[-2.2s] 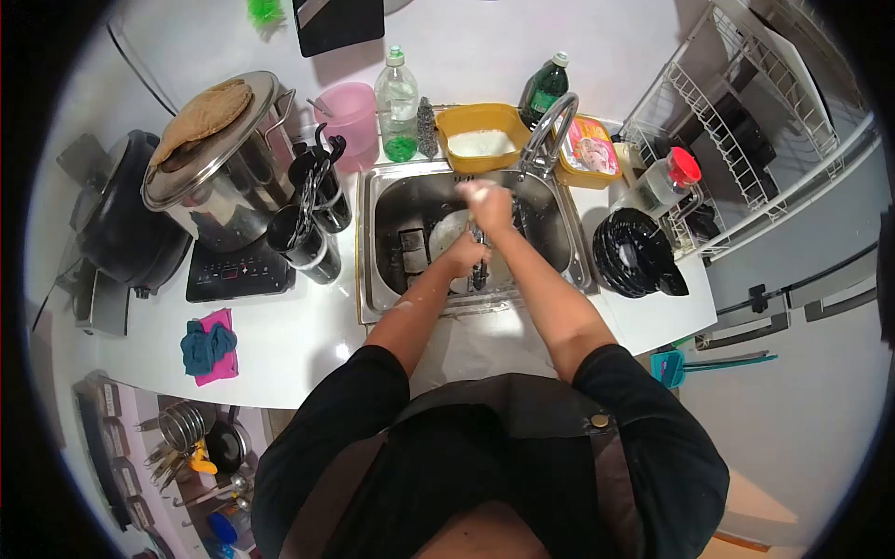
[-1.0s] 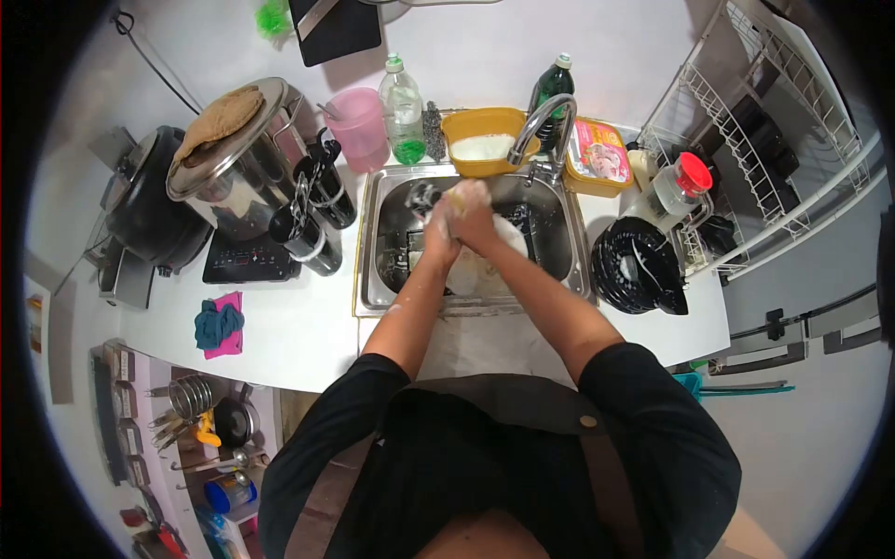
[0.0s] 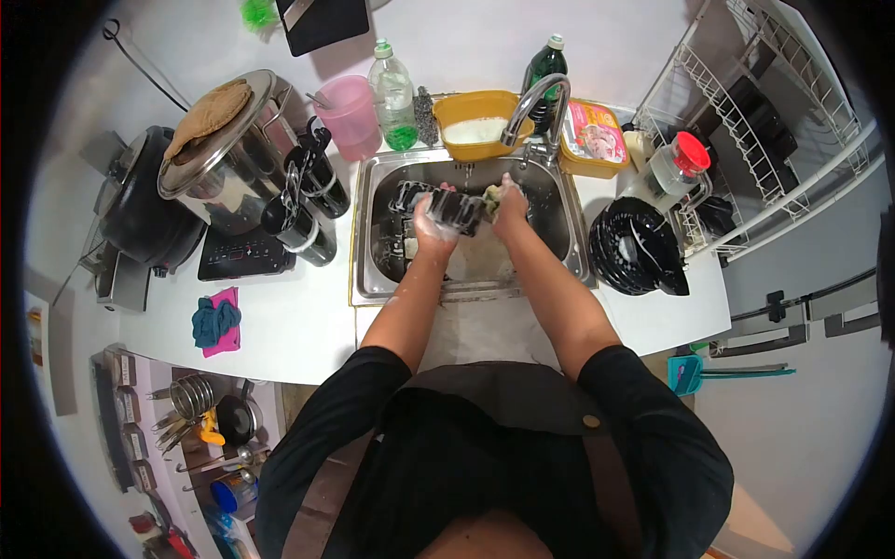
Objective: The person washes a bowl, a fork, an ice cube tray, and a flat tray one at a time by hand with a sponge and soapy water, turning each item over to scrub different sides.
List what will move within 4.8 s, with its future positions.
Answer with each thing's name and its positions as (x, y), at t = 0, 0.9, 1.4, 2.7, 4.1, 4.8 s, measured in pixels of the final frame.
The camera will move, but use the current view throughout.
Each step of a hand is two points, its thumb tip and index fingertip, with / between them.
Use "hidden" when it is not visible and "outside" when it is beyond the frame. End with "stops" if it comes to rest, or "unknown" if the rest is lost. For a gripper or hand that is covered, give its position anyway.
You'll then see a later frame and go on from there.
black three-compartment tray: (441, 207) (460, 224) (457, 229) (454, 231) (451, 233) (443, 235)
yellow and green sponge: (492, 198) (473, 185) (468, 170) (456, 191) (454, 225) (463, 249)
left hand: (425, 192)/(438, 185) (446, 194)/(463, 199) (448, 214)/(468, 206) (447, 223)/(447, 222) (430, 194)/(452, 198) (444, 211)/(453, 216)
right hand: (496, 175)/(488, 185) (471, 180)/(469, 184) (469, 177)/(475, 175) (446, 197)/(452, 188) (452, 228)/(453, 222) (449, 267)/(458, 241)

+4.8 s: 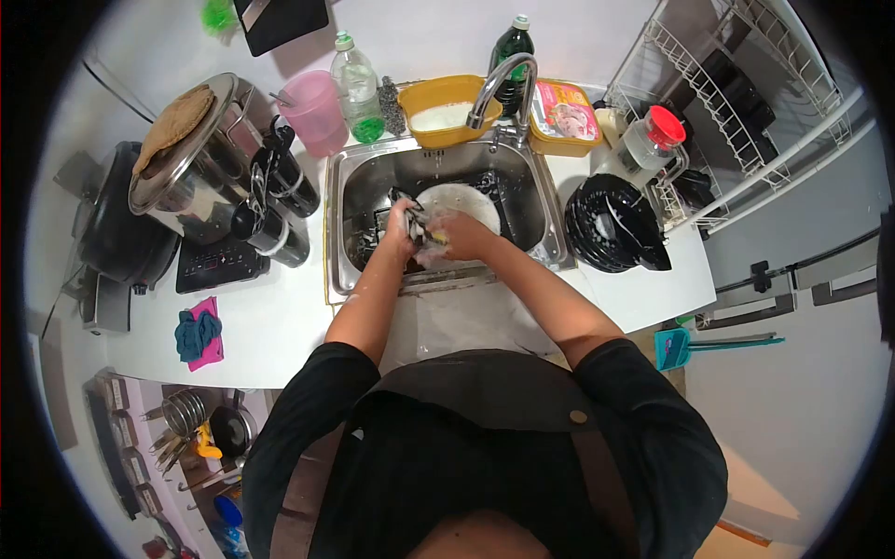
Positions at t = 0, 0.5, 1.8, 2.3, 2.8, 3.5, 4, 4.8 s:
black three-compartment tray: (415, 225) (438, 212) (314, 307) stops
black three-compartment tray: (383, 226) (383, 226) (383, 226) (396, 229) (376, 200) (424, 208) (419, 208) (416, 199)
yellow and green sponge: (435, 238) (449, 224) (465, 218) (459, 220) (432, 102) stops
left hand: (415, 201)/(424, 205) (437, 195)/(448, 198) (390, 251)/(386, 250) (404, 232)/(400, 228) (383, 220)/(393, 213) (424, 230)/(433, 216) (422, 233)/(429, 210) (420, 221)/(420, 202)
right hand: (423, 257)/(430, 230) (440, 244)/(458, 214) (464, 206)/(461, 207) (458, 205)/(457, 207) (456, 108)/(464, 109) (436, 207)/(427, 202) (439, 219)/(430, 206) (432, 225)/(420, 209)

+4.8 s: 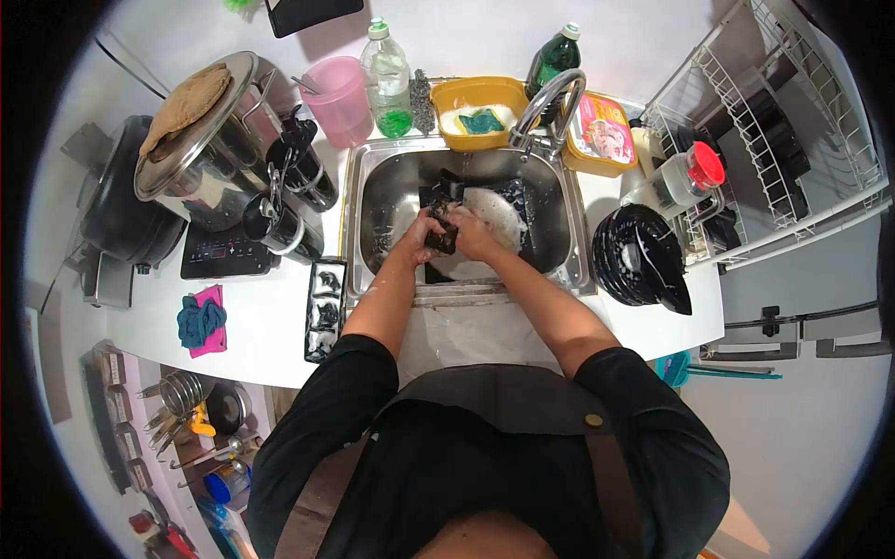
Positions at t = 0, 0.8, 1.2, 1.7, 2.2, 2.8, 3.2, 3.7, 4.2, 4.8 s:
black three-compartment tray: (445, 214) (443, 205) (444, 201) (433, 214) (439, 208) (469, 205) (485, 202) (478, 206) stops
left hand: (443, 229)/(444, 207) (440, 198)/(436, 196) (434, 194)/(446, 199) (451, 213)/(426, 201) (436, 196)/(437, 201) (468, 200)/(485, 212) (463, 188)/(495, 200) (462, 194)/(488, 204) (490, 231)/(476, 198) (487, 228)/(474, 196)
right hand: (454, 232)/(443, 214) (462, 226)/(451, 216) (461, 242)/(444, 231) (497, 222)/(501, 217) (452, 229)/(444, 217) (512, 168)/(513, 167) (486, 203)/(477, 198) (489, 212)/(476, 201) (500, 172)/(498, 173) (477, 177)/(484, 179)

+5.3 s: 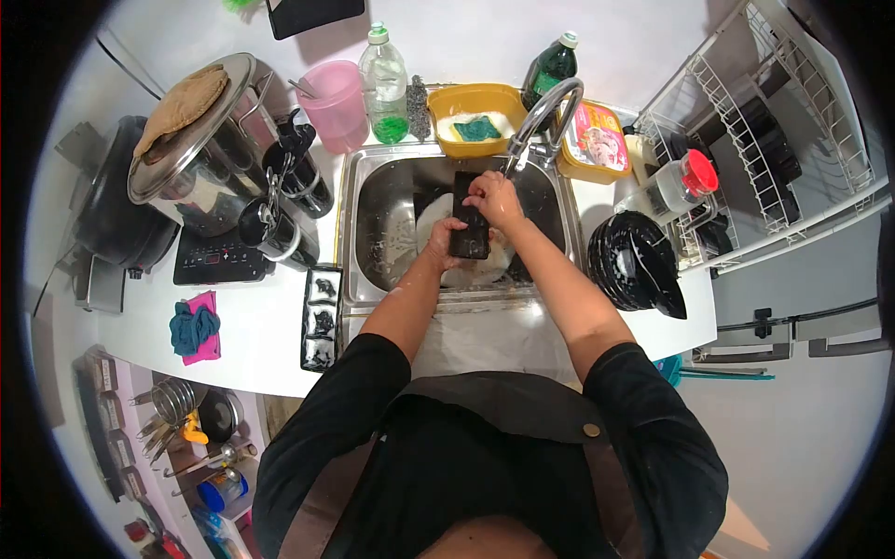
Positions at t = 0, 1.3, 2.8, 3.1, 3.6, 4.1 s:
black three-compartment tray: (470, 215) (466, 209) (465, 207) (452, 205) (463, 214) (487, 223)
left hand: (463, 225)/(486, 220) (443, 197)/(475, 204) (443, 196)/(473, 205) (430, 196)/(464, 203) (457, 201)/(473, 213) (482, 204)/(495, 212)
right hand: (472, 196)/(471, 188) (475, 228)/(459, 206) (482, 227)/(467, 221) (476, 242)/(465, 232) (476, 227)/(469, 224) (504, 162)/(515, 167)

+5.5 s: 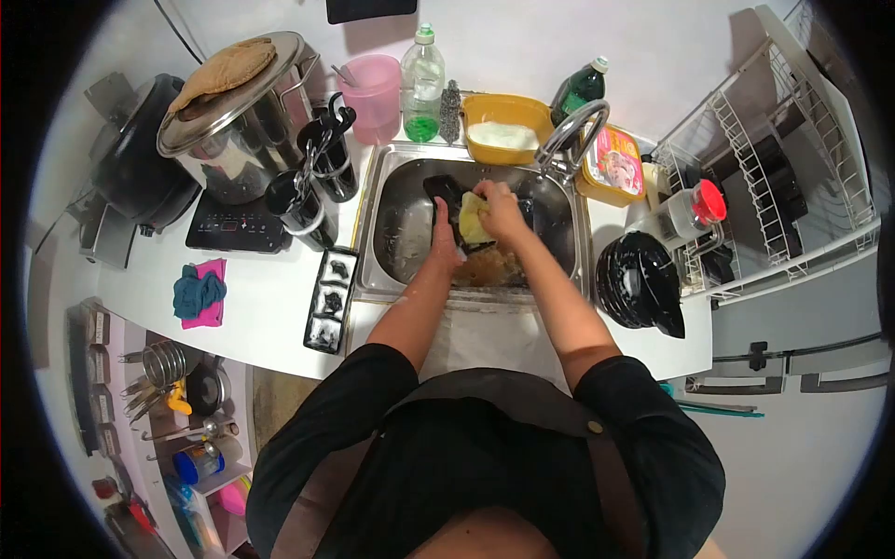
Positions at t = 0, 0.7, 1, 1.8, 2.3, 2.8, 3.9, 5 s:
black three-compartment tray: (454, 214) (454, 217) (453, 213) (456, 211) (462, 215) (460, 213) (471, 218) (480, 225)
yellow and green sponge: (474, 218) (474, 238) (469, 244) (475, 248) (471, 237) (483, 246) (476, 225) (483, 204)
left hand: (437, 198)/(469, 198) (455, 200)/(449, 201) (440, 197)/(448, 202) (455, 199)/(452, 202) (453, 200)/(458, 203) (453, 201)/(453, 201) (464, 203)/(483, 208) (476, 248)/(493, 238)
right hand: (478, 207)/(477, 190) (470, 246)/(472, 237) (474, 247)/(467, 240) (478, 262)/(474, 235) (477, 243)/(466, 235) (489, 251)/(474, 244) (481, 226)/(477, 220) (488, 210)/(484, 192)

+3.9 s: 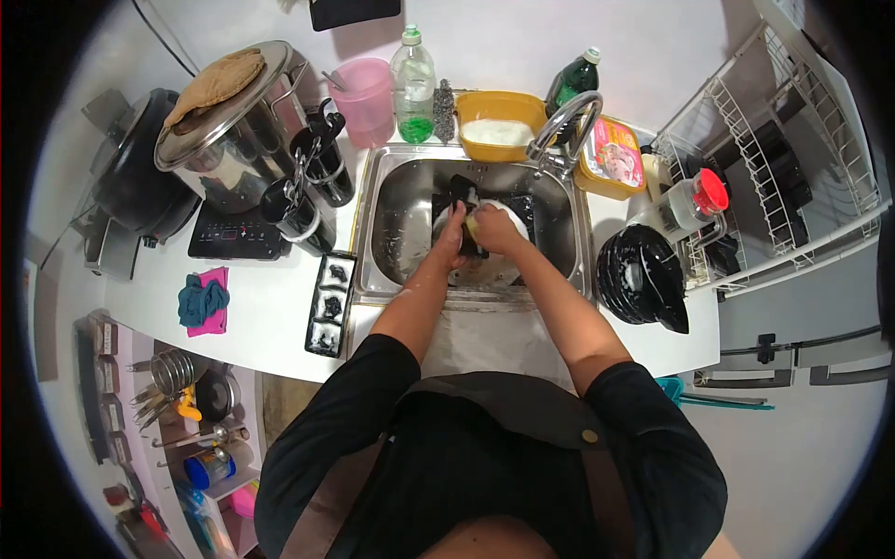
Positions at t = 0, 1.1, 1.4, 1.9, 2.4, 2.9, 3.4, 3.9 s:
black three-compartment tray: (468, 217) (477, 223) (472, 224) (471, 224) (473, 224) (480, 224) (485, 217) (488, 233)
yellow and green sponge: (474, 224) (480, 202) (479, 204) (468, 185) (472, 202) (496, 204) (498, 175) (489, 181)
left hand: (460, 202)/(480, 207) (474, 247)/(491, 237) (468, 248)/(487, 237) (464, 248)/(484, 237) (468, 251)/(485, 242) (489, 250)/(468, 198) (488, 223)/(490, 211) (488, 252)/(494, 227)
right hand: (479, 225)/(474, 219) (484, 208)/(479, 191) (491, 210)/(484, 199) (477, 205)/(472, 194) (481, 200)/(469, 193) (484, 198)/(483, 190) (488, 183)/(494, 173) (473, 189)/(486, 187)

